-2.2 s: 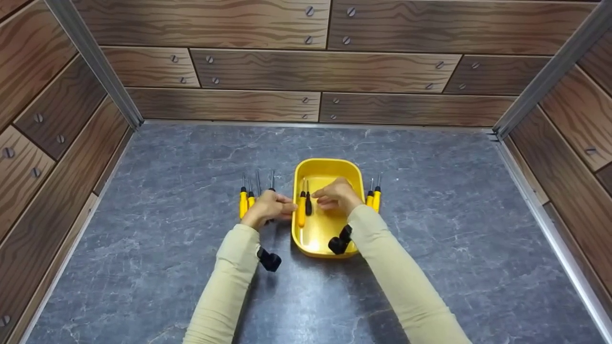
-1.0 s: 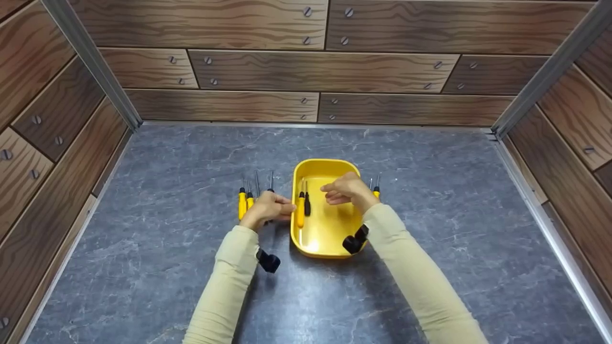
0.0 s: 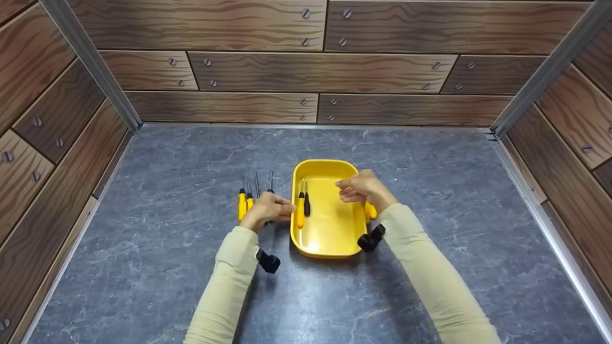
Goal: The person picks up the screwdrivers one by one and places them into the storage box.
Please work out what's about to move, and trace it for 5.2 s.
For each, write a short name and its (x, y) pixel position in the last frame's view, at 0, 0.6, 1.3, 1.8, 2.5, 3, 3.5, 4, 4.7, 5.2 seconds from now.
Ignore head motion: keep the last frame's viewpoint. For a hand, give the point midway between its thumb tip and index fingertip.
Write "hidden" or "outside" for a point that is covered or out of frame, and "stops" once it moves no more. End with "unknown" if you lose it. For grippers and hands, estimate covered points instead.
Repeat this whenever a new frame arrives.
yellow-handled screwdriver: (373, 211) (373, 211) (373, 211) (373, 211) (373, 211) (373, 211) (373, 211) (373, 211) (371, 197) (371, 197)
right hand: (347, 190) (358, 189) (366, 191) (371, 192) (377, 196) (379, 199) (380, 203) (383, 207) stops

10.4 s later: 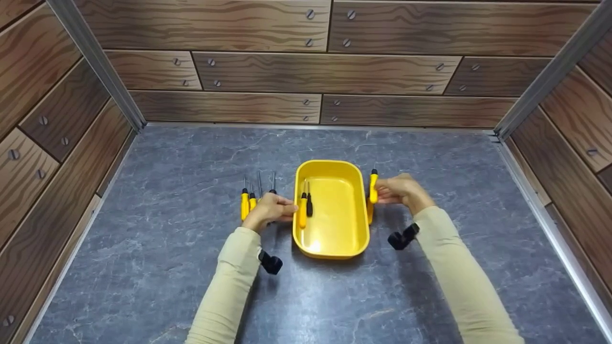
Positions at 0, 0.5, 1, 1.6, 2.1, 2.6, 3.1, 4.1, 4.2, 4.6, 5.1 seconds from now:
yellow-handled screwdriver: (374, 181) (369, 179) (363, 180) (356, 180) (351, 181) (343, 183) (338, 184) (330, 184) (330, 184) (328, 186) (325, 190)
right hand: (380, 193) (375, 191) (369, 193) (364, 194) (361, 195) (353, 196) (348, 197) (340, 197) (340, 197) (339, 199) (335, 203)

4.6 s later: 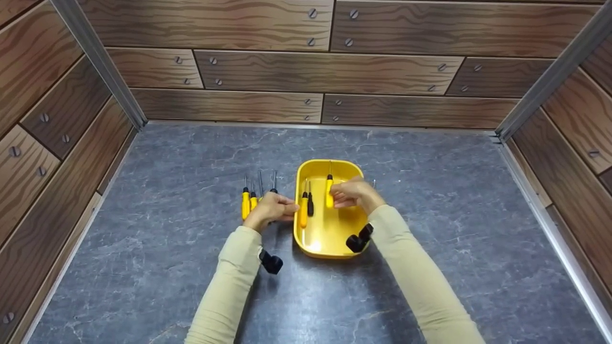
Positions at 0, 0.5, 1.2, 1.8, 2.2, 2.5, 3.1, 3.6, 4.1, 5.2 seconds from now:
yellow-handled screwdriver: (329, 185) (326, 189) (321, 196) (318, 199) stops
right hand: (340, 199) (336, 203) (332, 208) (329, 211) (329, 212) (329, 211) (326, 213) (327, 214) (330, 211) (334, 205)

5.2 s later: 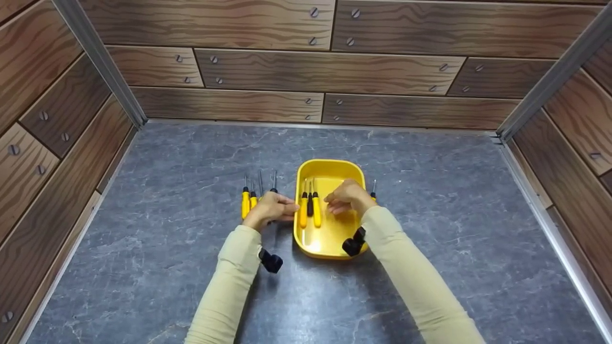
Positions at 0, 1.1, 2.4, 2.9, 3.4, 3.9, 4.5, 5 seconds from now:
right hand: (335, 205) (340, 201) (358, 197) (366, 196) (374, 196) (376, 199) (378, 202) (381, 206)

